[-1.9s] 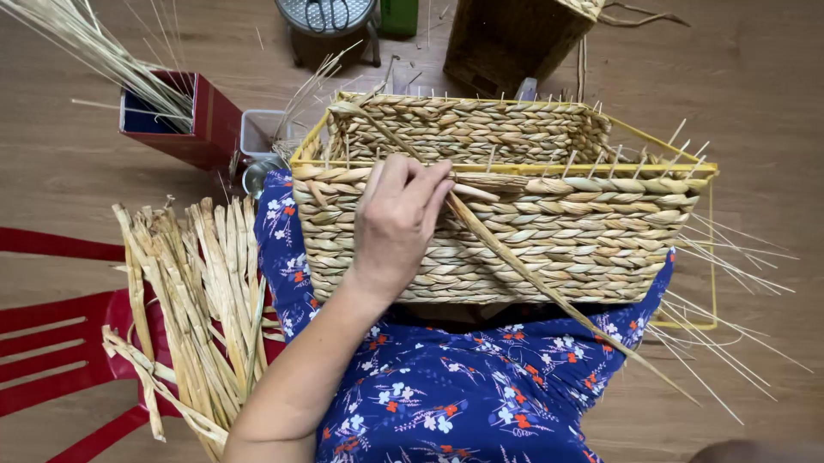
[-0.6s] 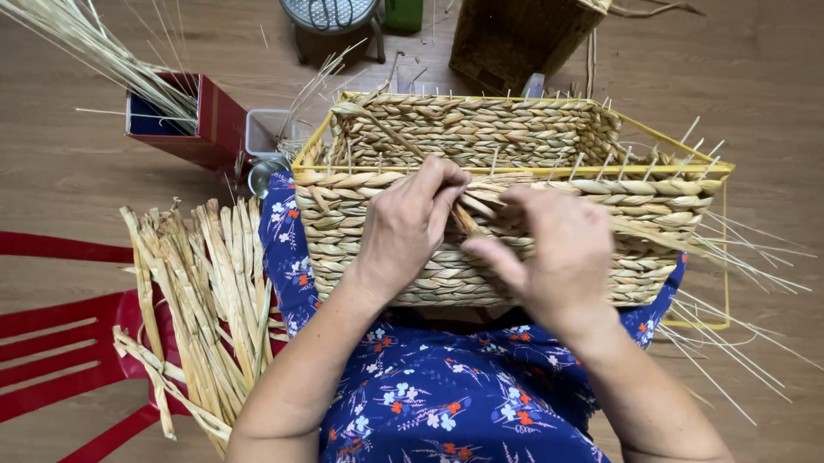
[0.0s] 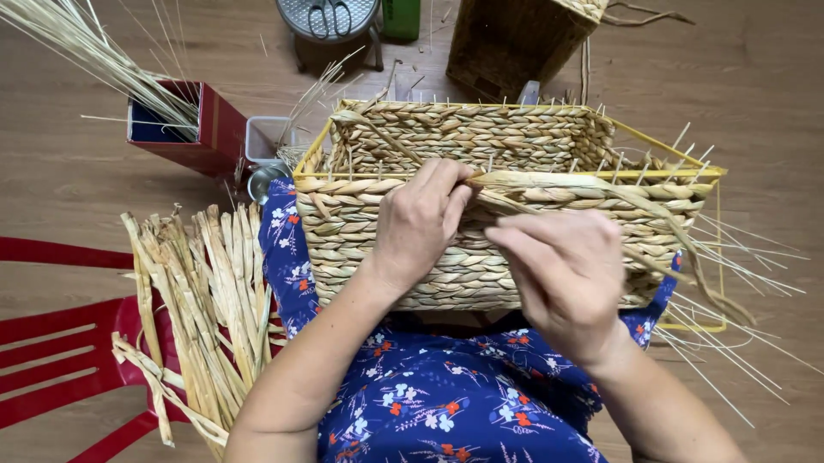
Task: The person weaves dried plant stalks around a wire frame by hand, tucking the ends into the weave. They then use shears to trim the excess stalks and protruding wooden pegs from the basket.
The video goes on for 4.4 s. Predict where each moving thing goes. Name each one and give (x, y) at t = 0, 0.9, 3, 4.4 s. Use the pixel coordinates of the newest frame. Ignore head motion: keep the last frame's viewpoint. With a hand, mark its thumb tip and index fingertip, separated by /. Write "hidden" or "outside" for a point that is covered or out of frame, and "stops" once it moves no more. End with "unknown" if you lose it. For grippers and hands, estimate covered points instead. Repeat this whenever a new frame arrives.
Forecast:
long dried plant stalk: (618, 195) (606, 208) (695, 148) (635, 216)
dried plant stalk: (640, 260) (477, 248) (593, 244) (596, 258)
left hand: (470, 191)/(468, 179) (480, 185)/(480, 174) (496, 193)/(492, 178) (488, 206)/(486, 190)
right hand: (507, 230)/(500, 212) (488, 218)/(488, 207) unknown

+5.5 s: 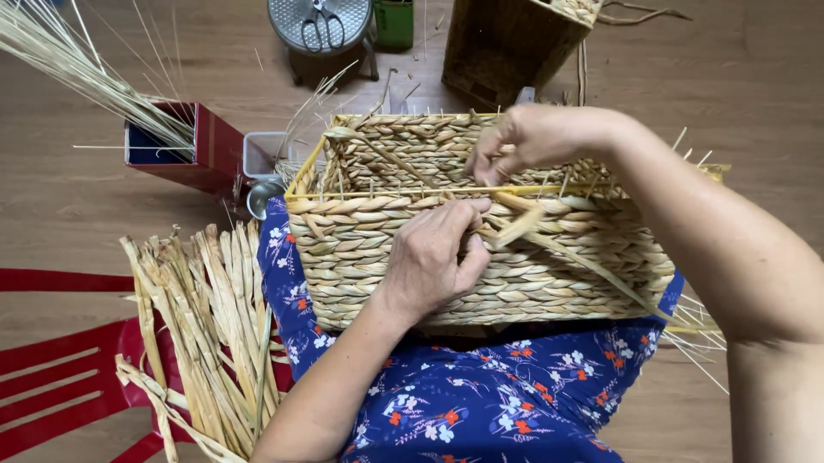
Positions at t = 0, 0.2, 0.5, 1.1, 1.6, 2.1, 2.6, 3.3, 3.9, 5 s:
woven basket with yellow wire frame: (487, 224) (482, 227) (482, 223) (488, 222) (482, 227) (478, 226) (476, 228) (469, 224) (486, 226) (466, 234)
long dried plant stalk: (518, 226) (492, 144) (505, 177) (541, 188) (564, 198) (571, 207) (573, 183) (467, 155) (542, 259) (581, 256)
dried plant stalk: (592, 268) (587, 262) (588, 270) (622, 319) (622, 319) (622, 319) (622, 319) (622, 319) (557, 270) (532, 269)
left hand: (473, 232)/(480, 209) (476, 230)/(477, 209) (486, 218)/(480, 199) (468, 184)/(466, 157) (559, 198)/(564, 183) (567, 219)/(580, 203) (552, 195)/(554, 189) (400, 184)/(410, 175) (629, 401)/(688, 373) (286, 254)/(278, 221)
right hand: (495, 178)/(478, 178) (509, 114)/(504, 108) (508, 186)/(491, 181) (573, 188)/(555, 189) (573, 174)/(559, 186) (565, 167)/(557, 184) (563, 124)/(555, 135) (607, 91)/(598, 96) (626, 242)/(624, 238) (659, 285)/(653, 244)

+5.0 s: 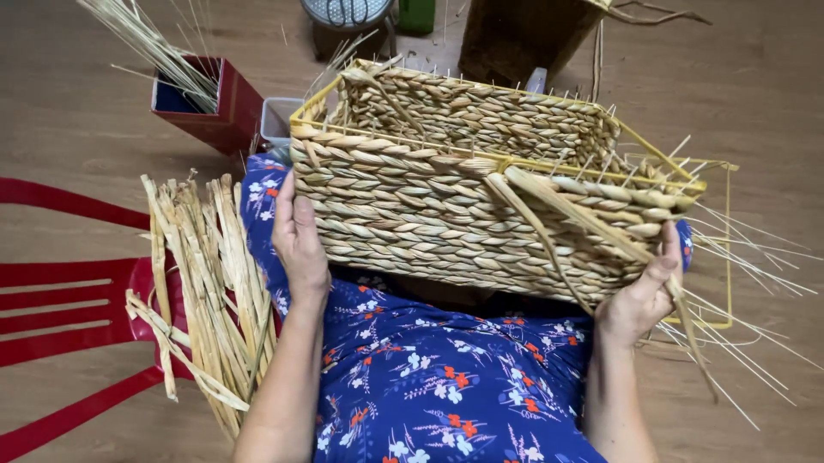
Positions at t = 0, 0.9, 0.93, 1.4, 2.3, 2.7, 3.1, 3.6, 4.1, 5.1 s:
long dried plant stalk: (592, 225) (592, 225) (592, 225) (628, 170) (576, 191) (563, 190) (550, 181) (550, 193) (585, 233) (566, 215)
dried plant stalk: (543, 239) (536, 235) (536, 237) (560, 201) (575, 259) (541, 220) (650, 150) (653, 181) (610, 216) (629, 201)
left hand: (304, 196)/(298, 167) (394, 197)/(392, 164) (421, 203)/(425, 171) (522, 175)/(520, 162) (532, 169)/(542, 155) (535, 171)/(539, 164) (544, 167)/(540, 159) (548, 171)/(555, 165) (548, 169)/(561, 161) (562, 165)/(558, 152)
right hand: (671, 256)/(668, 220) (562, 274)/(575, 252) (566, 275)/(575, 256) (559, 240)/(562, 220) (611, 199)/(631, 194) (545, 242)/(571, 216) (573, 195)/(579, 169) (570, 197)/(583, 171) (657, 233)/(685, 225) (604, 253)/(622, 233)

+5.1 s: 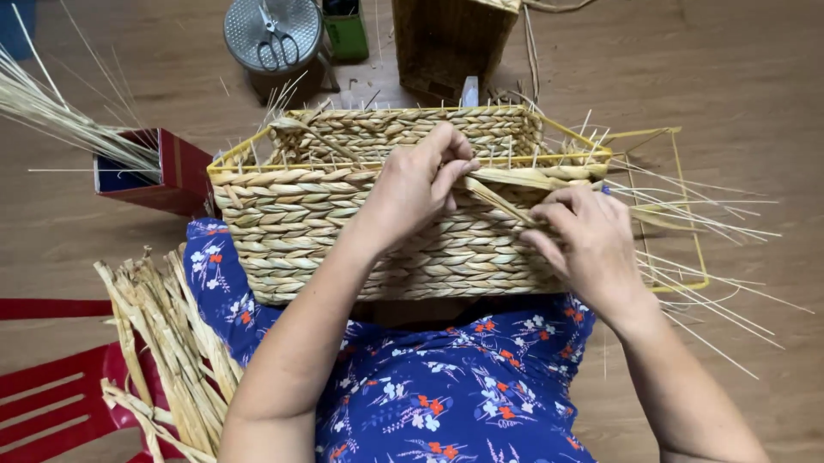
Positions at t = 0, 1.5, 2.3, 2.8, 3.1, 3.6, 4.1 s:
long dried plant stalk: (505, 206) (545, 247) (558, 117) (564, 221) (559, 223) (545, 201) (632, 177)
dried plant stalk: (547, 181) (545, 179) (514, 174) (550, 178) (554, 181) (561, 171) hidden
left hand: (470, 163)/(465, 152) (485, 171)/(492, 163) (489, 169)/(489, 154) (506, 177)/(519, 162) (509, 167)/(516, 154) (513, 178)/(514, 155) (514, 174)/(516, 161)
right hand: (532, 235)/(542, 213) (533, 212)/(550, 202) (516, 176)/(509, 165) (558, 197)/(565, 175) (559, 197)/(578, 192) (561, 218)/(575, 205) (536, 174)/(535, 150)

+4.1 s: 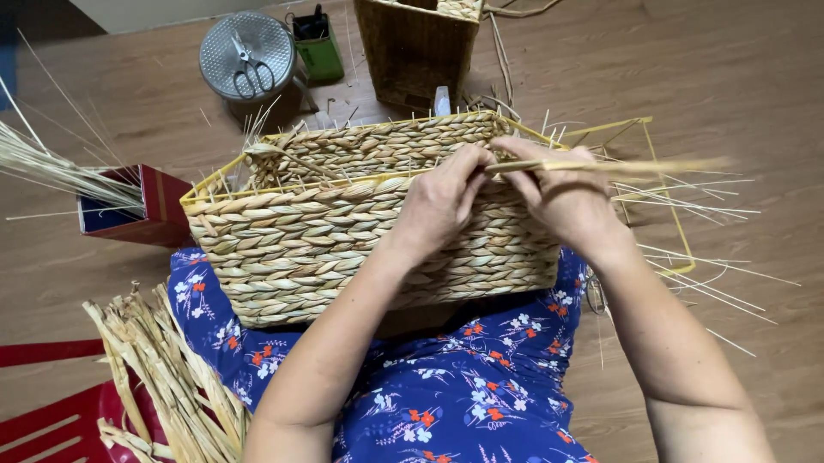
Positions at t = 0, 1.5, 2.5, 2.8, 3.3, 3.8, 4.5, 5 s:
long dried plant stalk: (599, 166) (638, 102) (549, 181) (613, 184) (676, 101) (685, 97) (578, 156) (612, 155)
dried plant stalk: hidden hidden (544, 166) (556, 165) (553, 178) (551, 190) (586, 204) (596, 181)
left hand: (485, 174)/(484, 161) (507, 169)/(499, 161) (507, 167)/(506, 146) (521, 174)/(519, 153) (517, 169)/(513, 156) (529, 170)/(526, 163) (521, 162)/(521, 152) (537, 190)/(540, 141)
right hand: (508, 172)/(505, 148) (529, 178)/(531, 163) (556, 191)/(567, 179) (572, 194)/(585, 185) (543, 169)/(537, 149) (566, 182)/(572, 140) (575, 160)/(587, 160) (642, 186)/(650, 173)

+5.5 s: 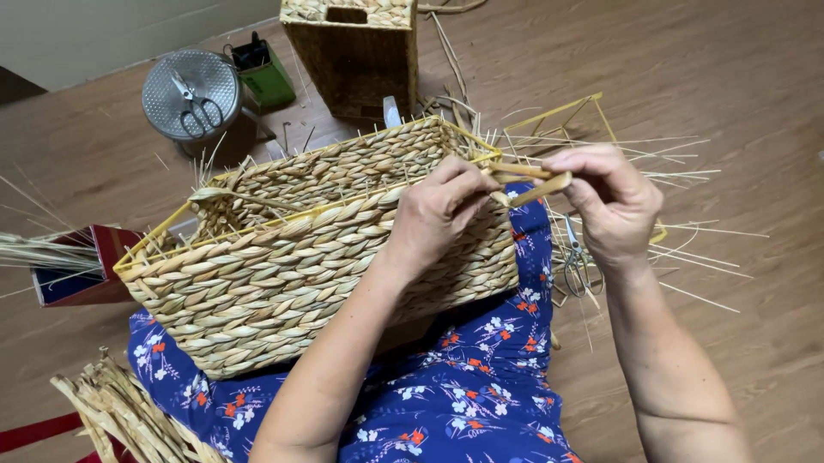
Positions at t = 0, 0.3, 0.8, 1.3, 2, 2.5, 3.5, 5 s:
woven basket with yellow wire frame: (332, 247) (334, 245) (332, 245) (333, 247) (334, 246) (355, 224) (344, 220) (320, 245)
long dried plant stalk: (521, 170) (514, 178) (508, 155) (500, 159) (540, 142) (550, 113) (550, 113) hidden
dried plant stalk: (541, 190) (539, 203) (528, 174) (512, 188) (555, 205) stops
metal shears: (575, 260) (575, 260) (575, 260) (575, 260) (575, 260) (575, 260) (593, 237) (180, 258)
left hand: (488, 199)/(492, 184) (487, 201)/(491, 187) (489, 194)/(486, 176) (484, 203)/(480, 186) (474, 179)/(468, 134) (450, 172)/(452, 134) (428, 270)/(431, 247) (423, 280)/(424, 255)
right hand: (563, 176)/(564, 165) (556, 193)/(557, 183) (527, 156)/(515, 146) (503, 156)/(495, 153) (594, 121)/(594, 126) (645, 171)/(644, 174) (601, 250)/(620, 239) (491, 192)/(492, 139)

